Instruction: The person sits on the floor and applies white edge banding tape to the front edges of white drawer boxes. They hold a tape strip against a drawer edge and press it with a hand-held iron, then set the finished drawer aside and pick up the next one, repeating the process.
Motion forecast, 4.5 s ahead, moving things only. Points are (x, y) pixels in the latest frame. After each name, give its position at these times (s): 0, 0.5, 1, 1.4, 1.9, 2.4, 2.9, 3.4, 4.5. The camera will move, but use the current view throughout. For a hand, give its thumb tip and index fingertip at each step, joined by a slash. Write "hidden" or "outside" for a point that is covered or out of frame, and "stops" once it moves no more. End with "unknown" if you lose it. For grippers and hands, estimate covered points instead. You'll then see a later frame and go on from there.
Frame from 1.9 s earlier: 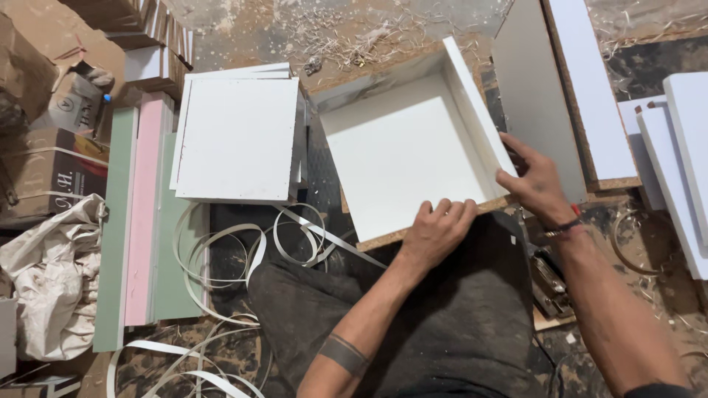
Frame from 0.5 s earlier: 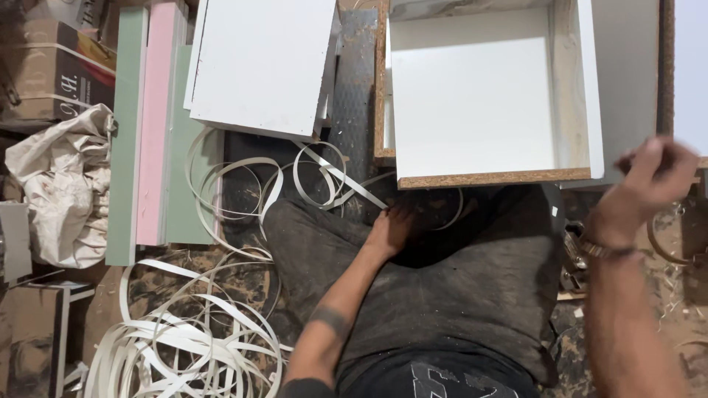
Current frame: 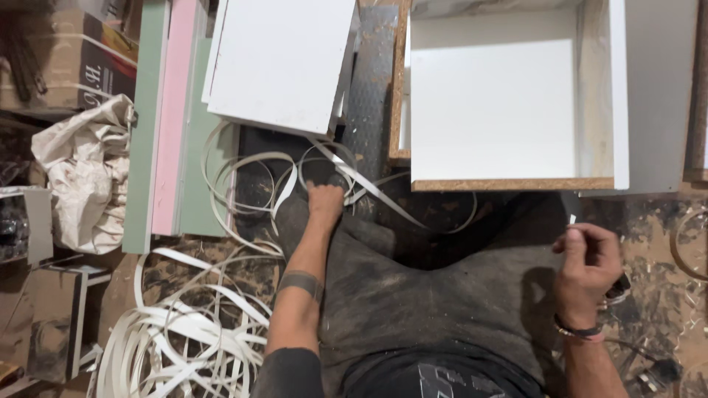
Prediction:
metal iron with black handle: (617, 287) (617, 287) (617, 287) (617, 287) (617, 287) (607, 270) (699, 256) (666, 191) (548, 178)
long white edge banding strip: (288, 188) (451, 246) (544, 183) (579, 184) (528, 185) (514, 187) (491, 188) (477, 190) (366, 171)
left hand: (340, 193)/(340, 193) (414, 255)/(415, 243) (449, 195)/(457, 176) (498, 202)/(512, 176) (554, 192)/(565, 185) (553, 191)/(557, 186) (551, 192)/(552, 186) (551, 190)/(544, 187) (423, 180)/(429, 175)
right hand: (574, 230)/(572, 231) (471, 261)/(475, 233) (594, 196)/(597, 181) (595, 191)/(599, 175) (644, 215)/(663, 205) (601, 242)/(609, 240) outside (676, 151)/(685, 148) (561, 138)/(578, 122)

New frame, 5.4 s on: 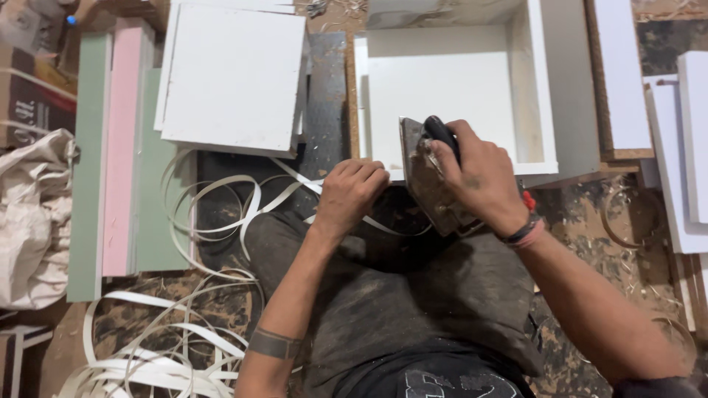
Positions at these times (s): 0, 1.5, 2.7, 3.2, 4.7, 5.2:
white open drawer box: (456, 88) (447, 92) (454, 90) (459, 91) (486, 88) (471, 83)
metal iron with black handle: (437, 175) (402, 175) (557, 175) (383, 185) (557, 247) (557, 247)
long white edge banding strip: (310, 182) (239, 194) stops
left hand: (386, 181)/(382, 177) (327, 202)/(321, 183) (389, 186)/(384, 170) (377, 184)/(375, 175) (383, 172)/(392, 170) (382, 183)/(380, 169)
right hand: (435, 142)/(447, 130) (401, 140)/(415, 135) (568, 135)/(575, 122) (369, 161)/(382, 145) (523, 175)/(523, 176) (378, 150)/(393, 149)

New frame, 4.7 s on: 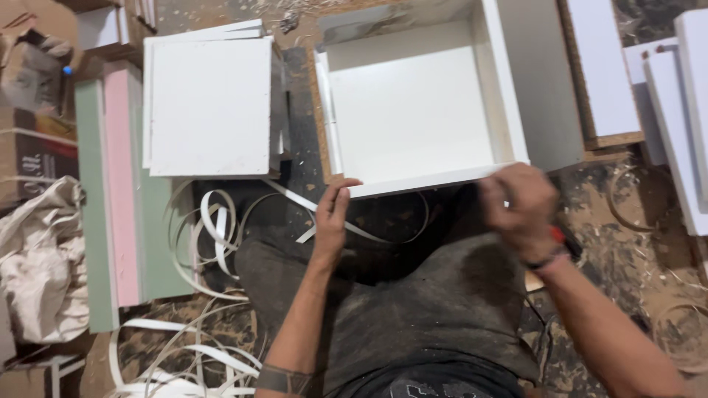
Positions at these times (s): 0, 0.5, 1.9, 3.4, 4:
white open drawer box: (420, 99) (413, 94) (410, 100) (398, 122) (376, 119)
left hand: (346, 190)/(357, 186) (352, 199)/(348, 184) (352, 196)/(352, 185) (287, 146)/(267, 131) (314, 223)/(306, 217)
right hand: (484, 180)/(487, 179) (339, 168)/(358, 163) (500, 148)/(524, 103) (372, 224)/(377, 194) (350, 238)/(344, 176)

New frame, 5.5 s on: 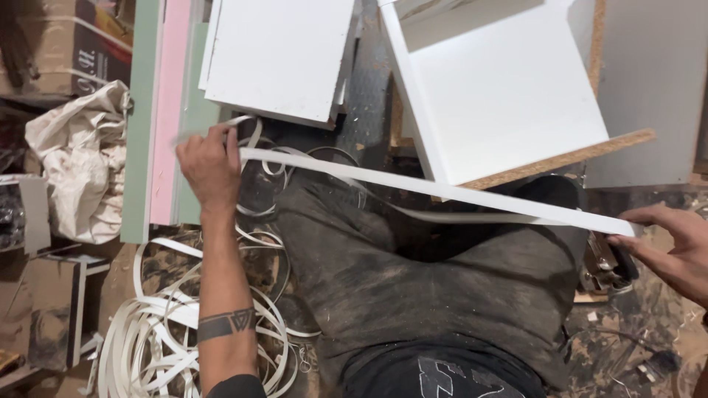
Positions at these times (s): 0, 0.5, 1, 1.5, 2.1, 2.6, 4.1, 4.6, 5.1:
white open drawer box: (503, 88) (503, 88) (503, 88) (503, 88) (503, 61) (511, 52) (526, 58) (508, 64) (511, 68)
long white edge banding strip: (252, 135) (257, 158) (334, 184) (465, 216) (463, 154) (475, 155) (480, 150) (478, 158) (485, 161)
white edge banding strip: (442, 191) (475, 226) (439, 215) (494, 215) stops
left hand: (242, 131)/(234, 129) (409, 229)/(411, 214) (335, 202)/(337, 188) (451, 226)/(455, 186) (416, 166)/(408, 150) (420, 172)/(414, 155) (424, 162)/(426, 135) (421, 173)/(424, 155) (428, 172)/(430, 152)
right hand: (611, 240)/(615, 224) (542, 260)/(542, 234) (492, 245)/(492, 221) (555, 229)/(550, 203) (558, 163)/(562, 140) (597, 158)/(597, 143) (603, 173)/(604, 153) (601, 167)/(601, 145) (607, 168)/(605, 146)

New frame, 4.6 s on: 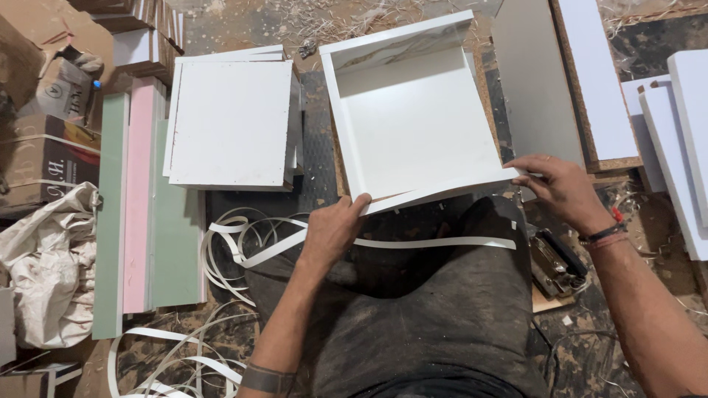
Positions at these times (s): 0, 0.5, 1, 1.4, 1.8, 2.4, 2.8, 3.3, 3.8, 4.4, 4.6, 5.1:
white open drawer box: (412, 116) (413, 119) (411, 118) (417, 114) (414, 113) (410, 119) (401, 119) stops
metal iron with black handle: (555, 263) (555, 263) (555, 263) (555, 263) (558, 259) (560, 184) (510, 176) (408, 198) (357, 209) (359, 210) (363, 210) (365, 208)
long white edge banding strip: (420, 193) (426, 195) (381, 204) (371, 210) (373, 206) (371, 205) (364, 207) (301, 229) (284, 244) (292, 243) (290, 245) (282, 262)
left hand: (367, 216)/(366, 199) (369, 213)/(368, 196) (469, 198)/(473, 184) (468, 192)/(471, 186) (470, 190)/(470, 186) (468, 192)/(467, 190) (453, 192)/(445, 192) (373, 217)/(373, 211) (349, 211)/(346, 211) (363, 205)/(356, 208) (362, 208)/(354, 209) (356, 227)/(352, 223)
right hand: (513, 182)/(508, 165) (517, 182)/(511, 165) (517, 182)/(512, 162) (561, 222)/(567, 221) (545, 232)/(554, 244) (572, 143)/(572, 152) (512, 138)/(528, 143) (413, 159)/(430, 156) (371, 169)/(388, 167) stops

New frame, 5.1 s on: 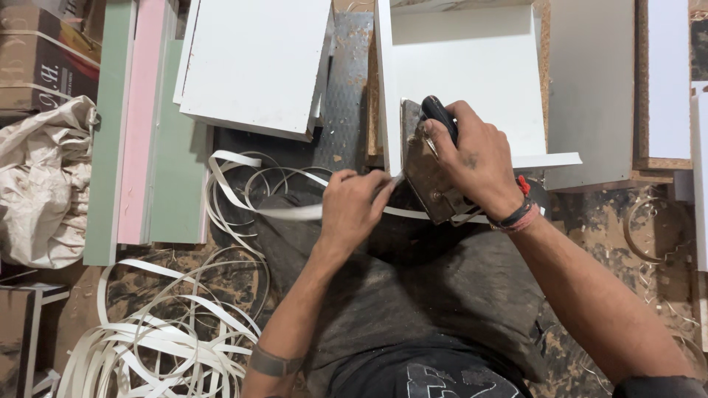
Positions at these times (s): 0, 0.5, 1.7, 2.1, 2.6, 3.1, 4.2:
white open drawer box: (465, 75) (467, 76) (466, 82) (467, 79) (470, 70) (485, 70) (468, 72)
metal iron with black handle: (434, 163) (435, 163) (594, 156) (493, 160) (530, 158) (604, 236) (588, 254)
long white edge banding strip: (297, 212) (242, 192) stops
left hand: (393, 185)/(388, 182) (395, 186)/(382, 152) (382, 179)/(405, 161) (393, 182)/(395, 157) (391, 178)/(402, 161) (427, 173)/(429, 150) (419, 175)/(423, 152)
right hand: (429, 123)/(444, 125) (431, 122)/(443, 123) (606, 120)/(618, 114) (489, 134)/(497, 131) (524, 135)/(527, 124) (603, 210)/(604, 211) (566, 148)/(557, 146)

